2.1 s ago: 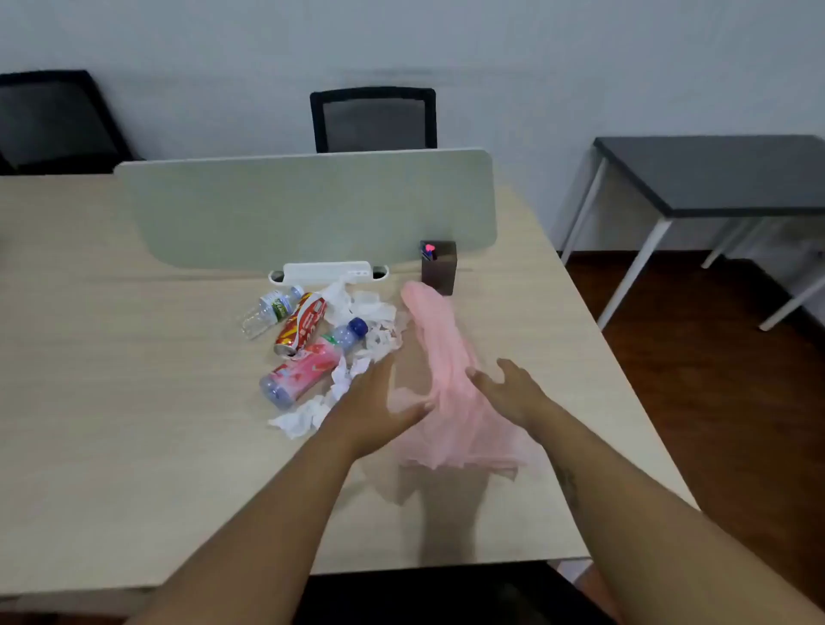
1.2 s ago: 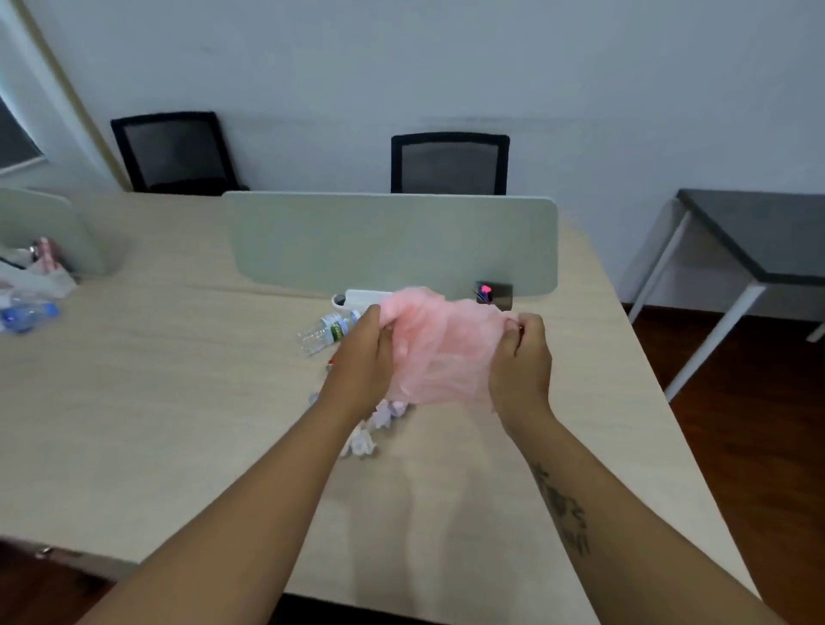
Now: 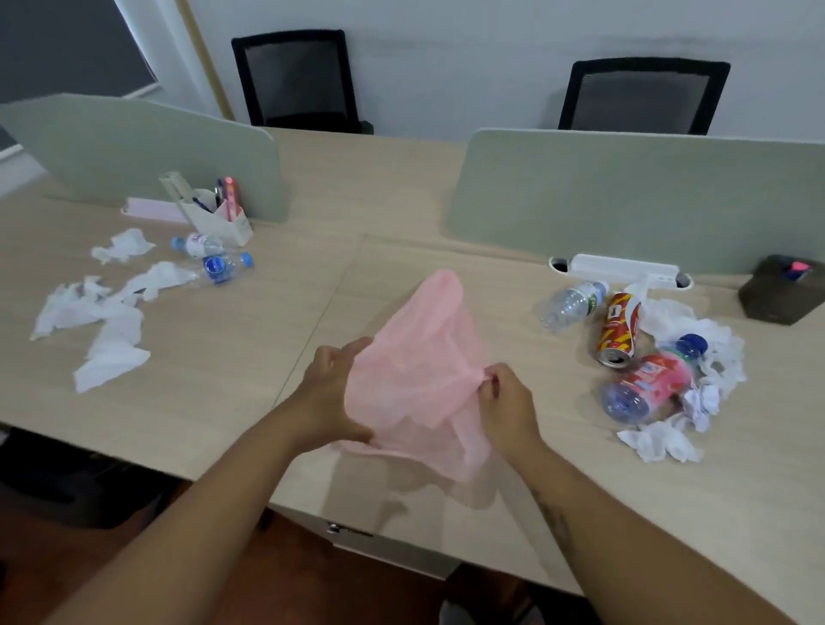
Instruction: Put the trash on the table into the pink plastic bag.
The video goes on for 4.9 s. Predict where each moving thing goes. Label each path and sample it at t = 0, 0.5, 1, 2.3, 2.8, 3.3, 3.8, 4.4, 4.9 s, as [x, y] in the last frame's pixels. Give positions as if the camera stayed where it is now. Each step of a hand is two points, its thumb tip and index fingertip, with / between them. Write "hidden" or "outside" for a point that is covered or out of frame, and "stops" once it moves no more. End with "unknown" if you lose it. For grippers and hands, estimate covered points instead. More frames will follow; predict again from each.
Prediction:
pink plastic bag: [420, 384] [383, 328] [364, 303] [498, 327] [484, 311] [460, 313] [400, 291] [402, 312] [412, 317]
bottle with pink label: [652, 381] [652, 381] [652, 381] [655, 369] [626, 351] [469, 344] [419, 343] [412, 334] [412, 334]
crumpled tissue and paper bunch: [674, 428] [674, 428] [674, 428] [674, 428] [674, 428] [674, 428] [674, 428] [674, 428] [681, 404]
left hand: [377, 436]/[369, 342] [360, 283]/[351, 285] [367, 250]/[367, 245] [458, 264]/[443, 270] [481, 222]/[465, 239] [442, 254]/[428, 273] [415, 241]/[409, 251] [393, 263]/[407, 263] [425, 294]/[430, 293]
right hand: [490, 386]/[480, 383] [435, 314]/[440, 278] [427, 294]/[434, 277] [617, 370]/[684, 371] [573, 386]/[649, 363] [450, 380]/[489, 344] [417, 369]/[423, 333] [448, 375]/[465, 340] [626, 408]/[670, 387]

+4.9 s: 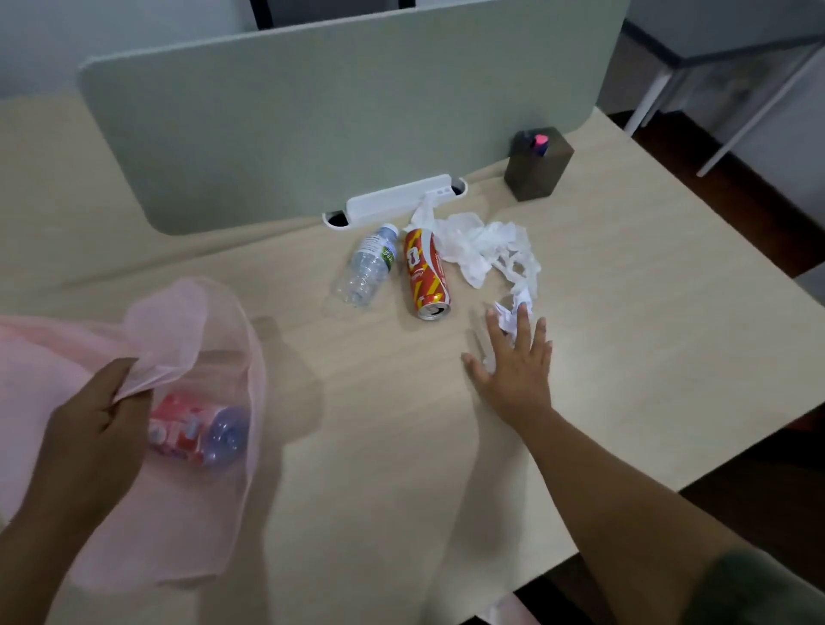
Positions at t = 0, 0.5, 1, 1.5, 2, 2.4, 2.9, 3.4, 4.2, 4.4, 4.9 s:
pink plastic bag: [142, 438] [141, 429] [122, 429] [138, 419] [153, 394] [132, 407] [142, 400] [140, 401] [132, 378] [146, 360] [148, 398]
red and yellow can: [427, 273] [427, 273] [427, 273] [420, 254] [302, 334] [178, 361] [200, 354] stops
clear bottle with green and white label: [369, 265] [369, 265] [369, 265] [369, 265] [369, 265] [369, 265] [366, 260] [143, 383] [201, 395] stops
crumpled tissue and paper bunch: [507, 329] [419, 378] [71, 461] [155, 367] [155, 367] hidden hidden hidden hidden hidden hidden
large white tissue wad: [491, 249] [491, 249] [491, 249] [491, 249] [491, 249] [491, 249] [491, 249] [491, 249] [491, 249] [479, 254] [336, 313]
left hand: [147, 383]/[162, 369] [91, 370]/[118, 352] outside [129, 327]/[156, 318] [83, 284]/[116, 284] [27, 308]/[66, 312] [82, 292]/[112, 307] [10, 301]/[48, 323] [196, 288]/[213, 294] [207, 287]/[228, 291] [110, 295]/[128, 306]
right hand: [466, 357]/[492, 314] [423, 375]/[429, 388] [66, 545]/[42, 425] [375, 308]/[390, 252] [313, 380]/[306, 319] [181, 381]/[170, 330] [340, 301]/[349, 271] [175, 432]/[133, 385] [452, 286]/[486, 236] [484, 281]/[499, 282] [357, 333]/[360, 332]

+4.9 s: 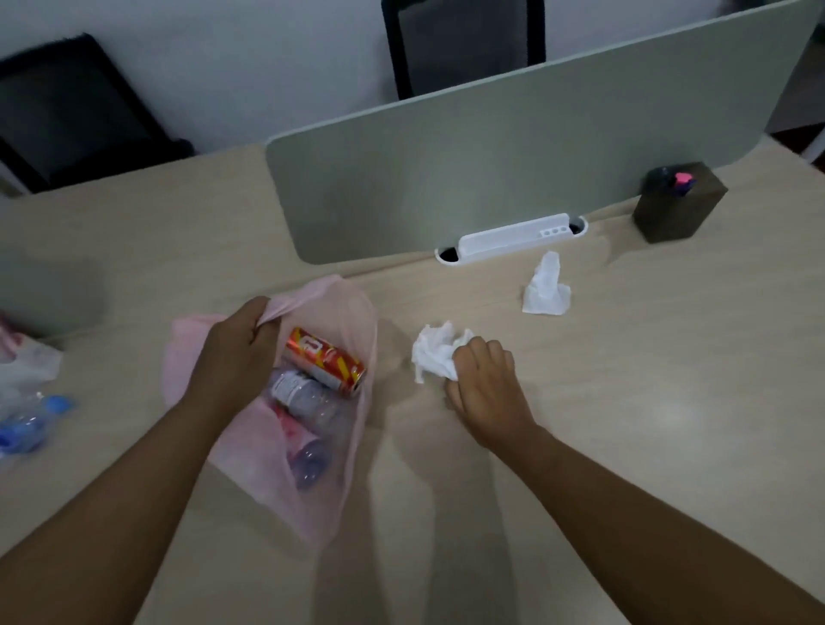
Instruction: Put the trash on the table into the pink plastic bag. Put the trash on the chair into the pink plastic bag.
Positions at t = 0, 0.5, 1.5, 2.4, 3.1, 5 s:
pink plastic bag: [284, 406] [266, 428] [280, 393] [191, 423] [277, 358] [483, 463]
bottle with pink label: [297, 445] [297, 445] [297, 445] [231, 453] hidden hidden
red and yellow can: [325, 361] [325, 361] [325, 361] [295, 369] [356, 355] hidden
clear bottle with green and white label: [307, 399] [307, 399] [307, 399] [280, 418] hidden hidden
large white tissue wad: [441, 350] [216, 434] [299, 405] [139, 438] hidden hidden
left hand: [269, 319]/[279, 328] [153, 354]/[178, 354] [274, 293]/[284, 310] [8, 360]/[33, 359] [88, 276]/[112, 257] [506, 574]/[505, 562]
right hand: [459, 372]/[461, 370] [230, 475]/[222, 384] [516, 321]/[522, 328] [371, 348]/[369, 330] [559, 319]/[538, 288] outside

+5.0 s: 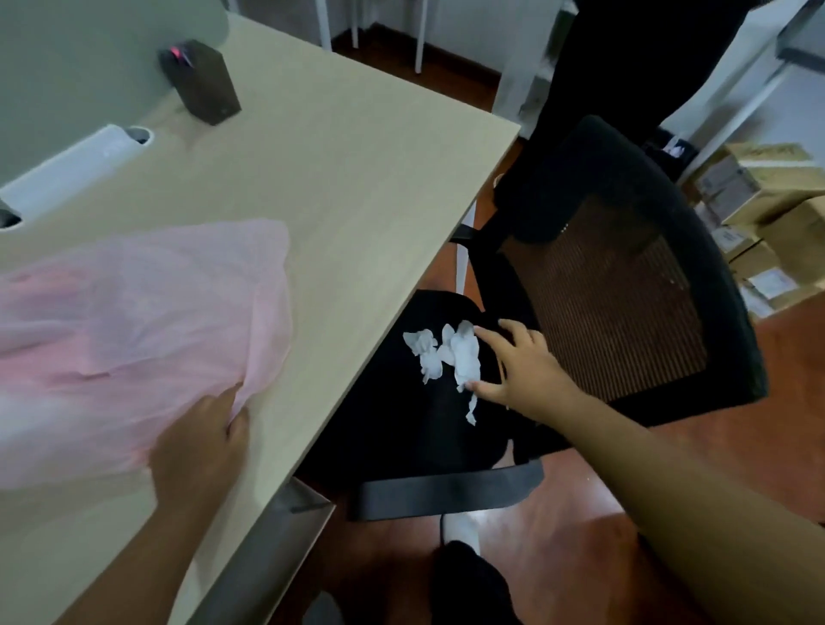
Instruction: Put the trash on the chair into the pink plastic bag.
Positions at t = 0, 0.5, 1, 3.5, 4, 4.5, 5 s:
pink plastic bag: [135, 348] [177, 309] [211, 277] [225, 254] [114, 293] outside [13, 310]
crumpled white tissue pieces: [445, 352] [449, 343] [457, 366] hidden hidden [179, 302] [179, 302]
small white tissue scrap: [472, 411] [472, 411] [472, 411] [467, 391] [410, 215] hidden hidden
right hand: [468, 385]/[479, 327] [417, 366]/[443, 324] [461, 351]/[462, 352] [483, 398]/[480, 396] [414, 224]/[411, 224] [70, 321]/[58, 278] [311, 235]/[317, 204]

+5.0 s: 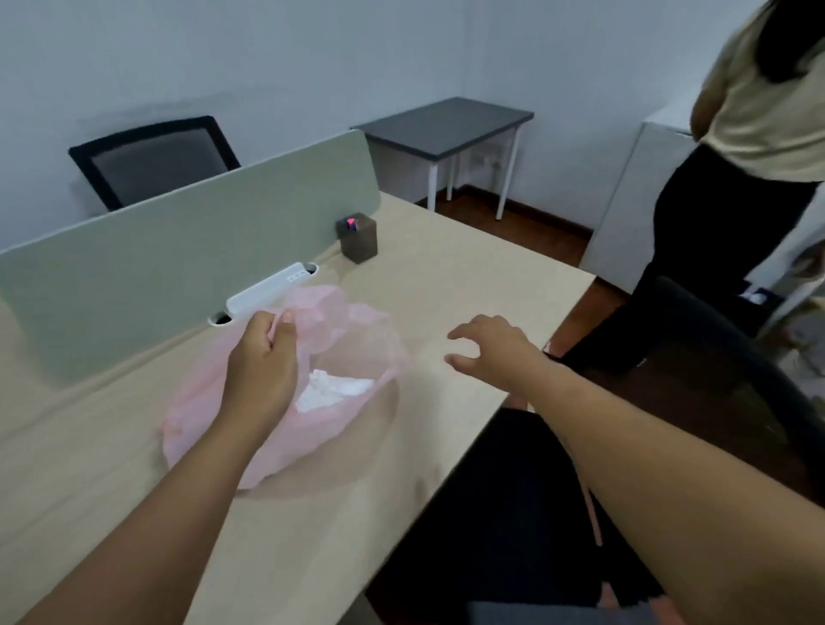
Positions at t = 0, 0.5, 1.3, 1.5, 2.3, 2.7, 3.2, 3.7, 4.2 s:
pink plastic bag: [290, 384] [351, 402] [364, 407] [358, 411] [125, 503] outside outside outside outside
crumpled white tissue pieces: [329, 389] [329, 389] [320, 391] [301, 397] [244, 470] [151, 536] hidden hidden hidden
black mesh office chair: [593, 483] [623, 484] [589, 455] [573, 435] [492, 454] hidden hidden hidden hidden
left hand: [285, 313]/[291, 340] [356, 353]/[344, 379] [346, 379]/[341, 417] [313, 386]/[306, 426] outside outside outside outside outside
right hand: [446, 355]/[449, 334] [788, 487]/[759, 472] [601, 482]/[588, 501] [522, 467]/[508, 484] [253, 430]/[246, 427] outside outside outside outside

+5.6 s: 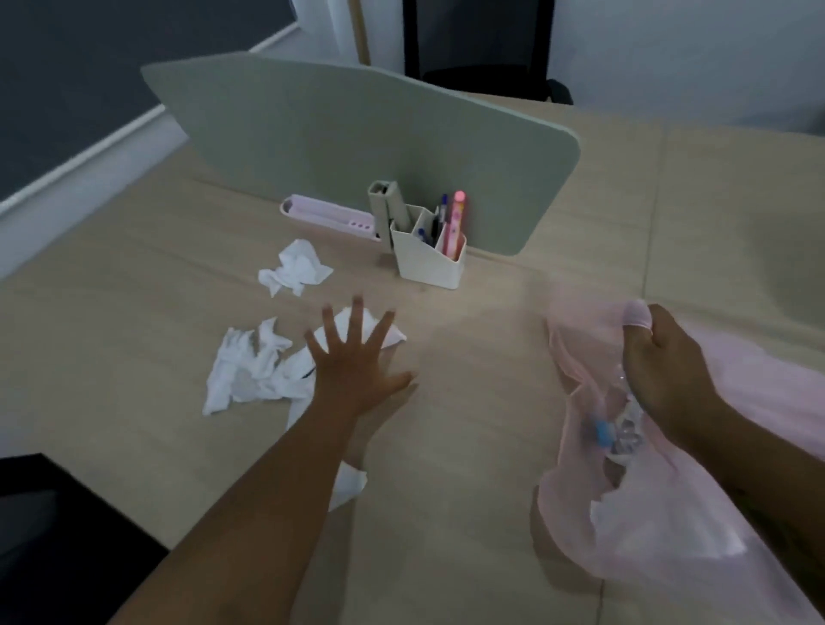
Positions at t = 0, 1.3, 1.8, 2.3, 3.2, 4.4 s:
pink plastic bag: [677, 457] [709, 457] [657, 459] [738, 473] [740, 449] [507, 388]
small bottle with white label and blue cap: [624, 432] hidden hidden hidden [771, 427] hidden
bunch of long white tissues: [294, 367] [568, 415] [568, 415] [582, 424] [659, 418] [470, 427]
torn white tissue piece: [346, 485] [346, 485] [341, 486] [528, 415] hidden hidden
left hand: [416, 373]/[385, 306] [421, 373]/[414, 338] [343, 504]/[338, 486] [529, 434]/[537, 362] [597, 343]/[546, 325] [306, 382]/[299, 388]
right hand: [639, 302]/[619, 317] [733, 333]/[703, 338] [661, 347]/[650, 359] [703, 364]/[684, 361] outside [474, 360]/[456, 319]

